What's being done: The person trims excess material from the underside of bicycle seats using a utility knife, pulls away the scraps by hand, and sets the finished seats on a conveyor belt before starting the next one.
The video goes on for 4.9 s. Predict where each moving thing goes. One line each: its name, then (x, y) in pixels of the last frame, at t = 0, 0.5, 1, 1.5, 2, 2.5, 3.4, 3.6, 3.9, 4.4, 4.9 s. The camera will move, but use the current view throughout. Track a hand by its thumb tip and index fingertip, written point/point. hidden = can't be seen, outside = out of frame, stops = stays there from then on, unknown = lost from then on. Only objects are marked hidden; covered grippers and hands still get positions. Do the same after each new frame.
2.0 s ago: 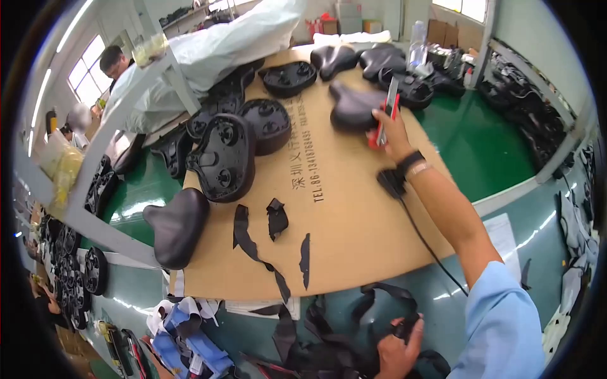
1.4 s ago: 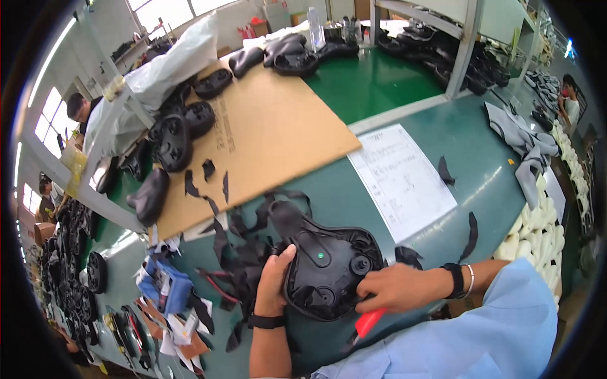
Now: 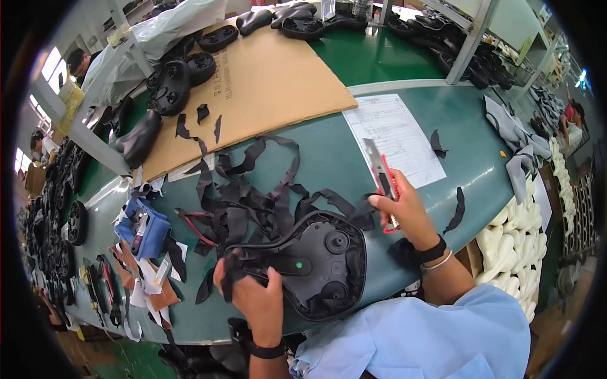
red utility knife: (383, 185) (361, 227) (387, 252) (345, 232) (370, 217) (379, 244) (393, 242) (402, 250) (393, 273) (403, 162) (320, 42)
black bicycle seat: (308, 265) (320, 272) (330, 272) (335, 275) (333, 263) (326, 255) (338, 278) (336, 280) (329, 278) (172, 126) hidden
left hand: (274, 265)/(253, 250) (336, 228)/(327, 238) (308, 233)/(290, 256) (308, 242)/(293, 267) (348, 245)/(337, 239) (322, 216)/(305, 211) (319, 250)/(306, 239) (350, 190)/(346, 215) (179, 167)/(203, 172) (185, 158)/(198, 169) (343, 187)/(333, 181)
right hand: (369, 203)/(371, 177) (379, 246)/(363, 218) (393, 273)/(376, 246) (358, 248)/(354, 212) (364, 245)/(364, 212) (392, 263)/(378, 236) (407, 258)/(386, 235) (405, 265)/(392, 242) (398, 287)/(399, 258) (402, 171)/(402, 145) (311, 40)/(315, 41)

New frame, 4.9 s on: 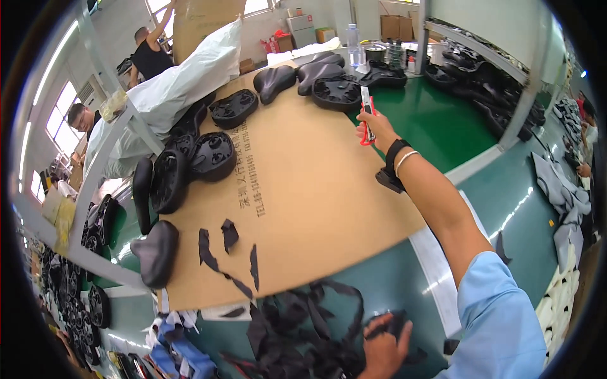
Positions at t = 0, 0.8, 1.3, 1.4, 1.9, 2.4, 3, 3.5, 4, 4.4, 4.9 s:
red utility knife: (367, 117) (450, 233) (468, 378) outside outside (470, 365) outside outside outside outside outside
black bicycle seat: (338, 93) (391, 212) outside outside outside outside outside outside outside outside outside
left hand: (409, 325)/(397, 316) (360, 313)/(365, 302) (348, 378)/(342, 376) outside outside outside outside/(401, 378) (384, 378)/(379, 372) outside outside outside
right hand: (356, 116)/(360, 115) (429, 228)/(424, 226) (450, 377)/(453, 359) (449, 372)/(444, 366) outside (444, 360)/(451, 327) outside/(434, 375) (432, 377)/(429, 363) (442, 358)/(422, 359) (462, 378)/(450, 371) outside/(462, 373)

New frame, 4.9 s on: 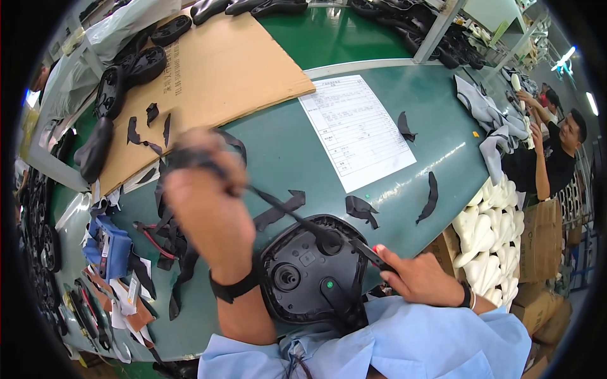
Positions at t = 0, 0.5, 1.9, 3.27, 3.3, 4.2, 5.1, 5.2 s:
red utility knife: (374, 256) (373, 182) (366, 209) hidden hidden hidden hidden hidden
black bicycle seat: (313, 273) (272, 258) hidden hidden hidden hidden hidden hidden
black bicycle seat: hidden hidden hidden (418, 37) (413, 35) (349, 96) stops
black bicycle seat: (281, 6) (281, 6) (281, 6) (281, 6) (281, 6) (281, 6) (284, 51) (278, 84)
black bicycle seat: hidden hidden hidden outside outside outside (332, 23) (314, 20)
black bicycle seat: hidden hidden hidden hidden hidden hidden (374, 15) (360, 21)
left hand: (174, 162)/(188, 157) (227, 211)/(208, 228) (146, 332)/(132, 280) (261, 80)/(247, 74) (260, 81)/(246, 76) (238, 36)/(228, 37) (258, 56)/(249, 54) (243, 77)/(235, 80)
right hand: (384, 278)/(376, 249) (373, 193)/(373, 170) (445, 284)/(430, 258) (391, 43)/(391, 41) (387, 41)/(385, 40) (371, 20)/(354, 4) (352, 42)/(348, 30) (345, 48)/(337, 36)

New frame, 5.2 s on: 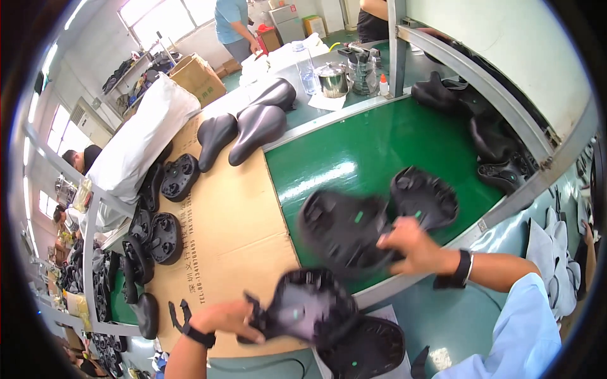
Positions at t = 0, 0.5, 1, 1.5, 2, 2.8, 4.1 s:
black bicycle seat: (305, 308) (292, 327) stops
black bicycle seat: (346, 230) (392, 120) stops
black bicycle seat: (423, 199) (393, 236) (376, 249) (363, 243) stops
glossy dark bicycle seat: (258, 129) (258, 129) (260, 130) (278, 263) (273, 265) (312, 272) hidden
wide black bicycle seat: (491, 138) (491, 138) (491, 138) (491, 138) (437, 174) (367, 280) (367, 280)
black bicycle seat: (435, 94) (435, 94) (435, 94) (435, 94) (435, 94) (435, 94) (395, 126)
black bicycle seat: hidden hidden hidden (525, 204) (525, 204) (518, 201) (457, 128)
left hand: (259, 333)/(256, 320) (231, 178)/(211, 173) (255, 165)/(244, 166) (232, 323)/(228, 316) (280, 320)/(269, 298) (395, 168)/(371, 145) (359, 136)/(347, 123)
right hand: (390, 266)/(383, 246) (379, 272)/(374, 237) (368, 292)/(357, 254) (412, 188)/(419, 169) (410, 215)/(418, 176) (533, 178)/(530, 181) (497, 161)/(493, 137)

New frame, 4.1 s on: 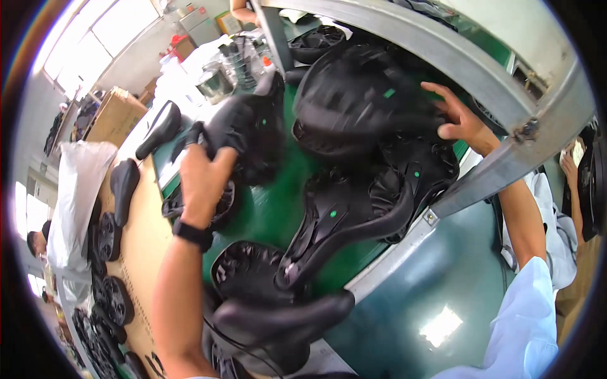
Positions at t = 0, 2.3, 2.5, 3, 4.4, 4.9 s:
left hand: (221, 153)/(209, 139) outside outside outside outside outside
right hand: (438, 127)/(426, 92) outside outside outside outside outside

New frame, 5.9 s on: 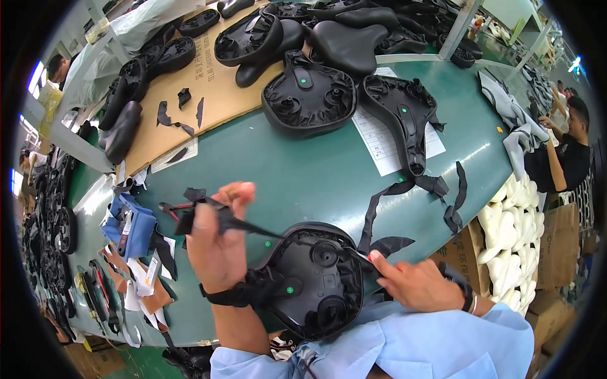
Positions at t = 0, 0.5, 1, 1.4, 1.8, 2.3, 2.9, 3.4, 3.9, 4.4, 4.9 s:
red utility knife: (368, 259) (353, 250) (341, 226) (399, 233) (410, 248) (372, 225) (345, 155) (381, 227) (375, 270) (387, 184) (390, 213)
black bicycle seat: (308, 282) (291, 265) (341, 288) (355, 284) (382, 272) (336, 287) hidden hidden hidden hidden hidden
black bicycle seat: (309, 96) (309, 96) (309, 96) (309, 96) (309, 96) (309, 96) (306, 127) (303, 264) (303, 278) (297, 283) (315, 261)
long black trim strip: (228, 220) (254, 195) (259, 307) (274, 248) (319, 207) (282, 188) stops
left hand: (313, 223)/(297, 235) (259, 187)/(248, 201) (234, 297)/(267, 295) (247, 272)/(253, 248) (159, 208)/(193, 222) (297, 268)/(276, 270) (225, 169)/(240, 173) (273, 215)/(272, 219) (260, 247)/(256, 263) (253, 281)/(230, 272) (321, 241)/(294, 253)
right hand: (381, 280)/(371, 250) (367, 262)/(351, 233) (368, 221)/(339, 218) (417, 245)/(390, 228) (421, 276)/(409, 248) (367, 255)/(371, 202) (335, 168)/(332, 159) (394, 241)/(382, 214) (381, 288)/(375, 258) (368, 209)/(368, 172) (386, 240)/(383, 195)

